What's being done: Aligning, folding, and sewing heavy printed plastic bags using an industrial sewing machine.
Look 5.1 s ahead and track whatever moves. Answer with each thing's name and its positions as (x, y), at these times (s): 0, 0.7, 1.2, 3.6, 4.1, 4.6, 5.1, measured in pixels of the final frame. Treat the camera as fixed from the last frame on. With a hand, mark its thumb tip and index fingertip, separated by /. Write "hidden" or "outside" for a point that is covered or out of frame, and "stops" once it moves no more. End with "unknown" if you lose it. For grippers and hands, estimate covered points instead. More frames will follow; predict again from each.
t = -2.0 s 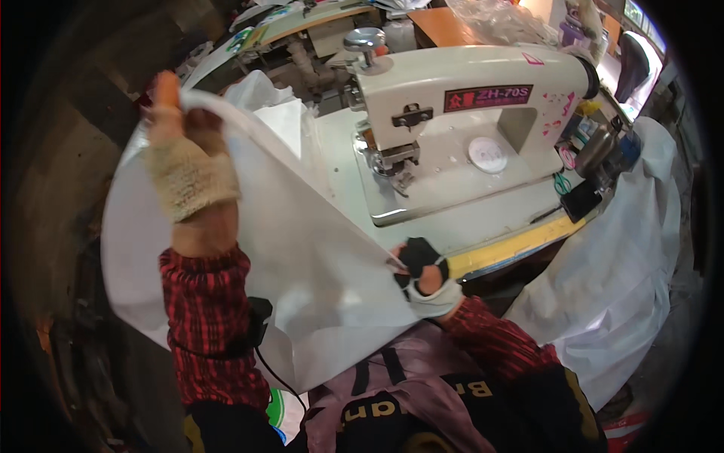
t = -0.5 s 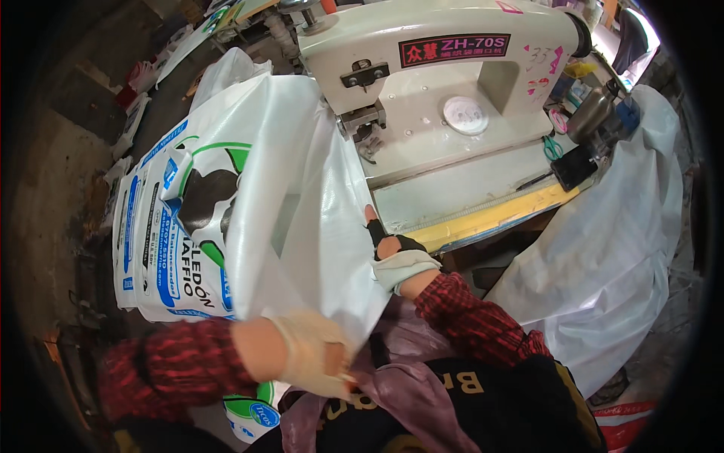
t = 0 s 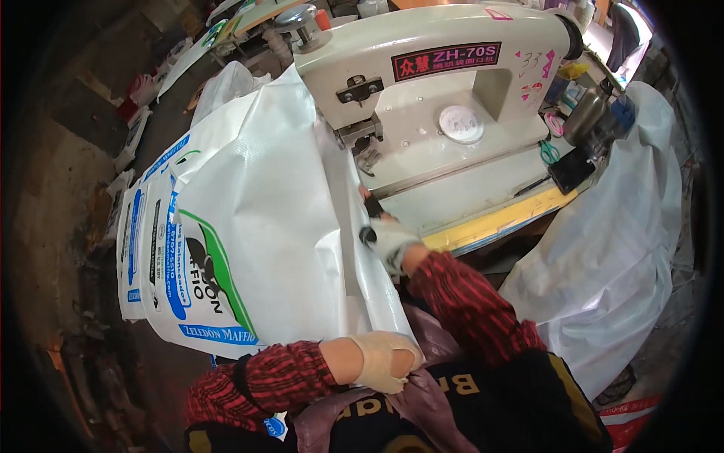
white plastic bag with cow print: (266, 232) (259, 217) (257, 216) (182, 241) (218, 372) (224, 381) (243, 380)
left hand: (396, 385)/(404, 370) (377, 382)/(379, 368) (346, 352)/(354, 333) (233, 351)/(233, 351) outside outside/(276, 452) outside
right hand: (366, 240)/(360, 203) (364, 228)/(368, 204) (372, 265)/(376, 244) outside (211, 215)/(203, 210) (300, 307)/(295, 300) (307, 268)/(310, 257)

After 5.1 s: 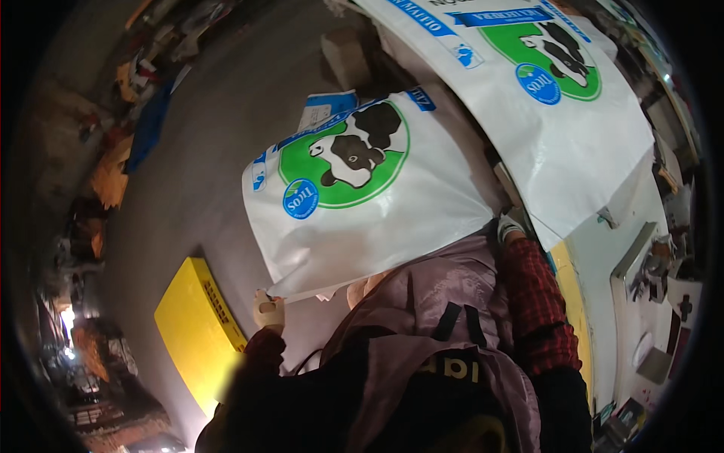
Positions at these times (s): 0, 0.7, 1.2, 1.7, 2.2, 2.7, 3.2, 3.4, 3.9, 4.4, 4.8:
white plastic bag with cow print: (356, 187) (348, 186) (343, 187) (339, 187) (348, 189) (346, 189) (355, 156) stops
white plastic bag with cow print: (543, 74) (543, 74) (543, 74) (543, 74) (543, 74) (543, 74) (543, 74) (543, 74) (555, 76) (549, 70) (558, 74)
left hand: (277, 299)/(267, 296) (312, 299)/(312, 292) (347, 283)/(346, 282) (325, 282)/(319, 277) (327, 284)/(321, 278) (319, 309)/(308, 290) (386, 251)/(377, 252) (516, 175)/(523, 158) (579, 161)/(580, 153) (581, 148)/(574, 158) (602, 131)/(582, 129)
right hand: (494, 210)/(501, 208) (493, 214)/(500, 208) (477, 232)/(481, 226) (457, 240)/(456, 233) (468, 232)/(473, 225) (455, 229)/(464, 224) (464, 235)/(476, 237) (481, 264)/(485, 263) (612, 228)/(605, 221) (578, 237)/(573, 230) (572, 221)/(570, 221)

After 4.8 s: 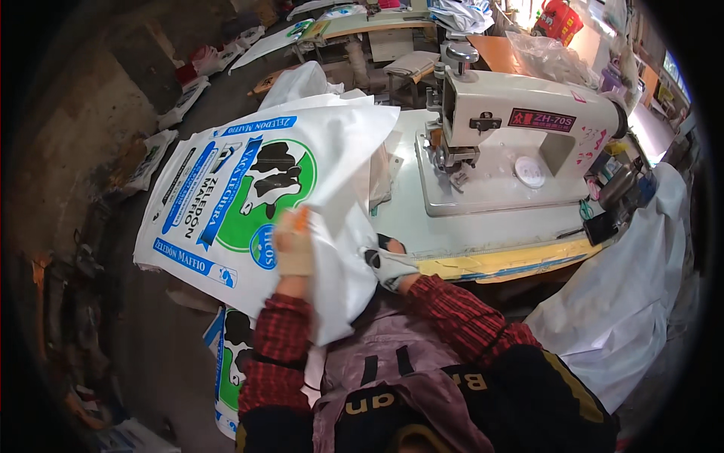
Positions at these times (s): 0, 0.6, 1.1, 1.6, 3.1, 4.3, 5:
white plastic bag with cow print: (271, 198) (299, 201) (337, 215) (371, 246) (364, 192) (383, 179) (375, 180)
left hand: (303, 208)/(298, 223) (184, 208)/(180, 200) (273, 97)/(278, 95) (418, 170)/(412, 169) (444, 350)/(442, 348) (440, 284)/(421, 258) (369, 229)/(353, 196)
right hand: (369, 256)/(376, 250) (400, 191)/(404, 181) (448, 220)/(444, 210) (439, 309)/(439, 304) (435, 248)/(443, 218) (437, 262)/(450, 230) (452, 211)/(450, 203)

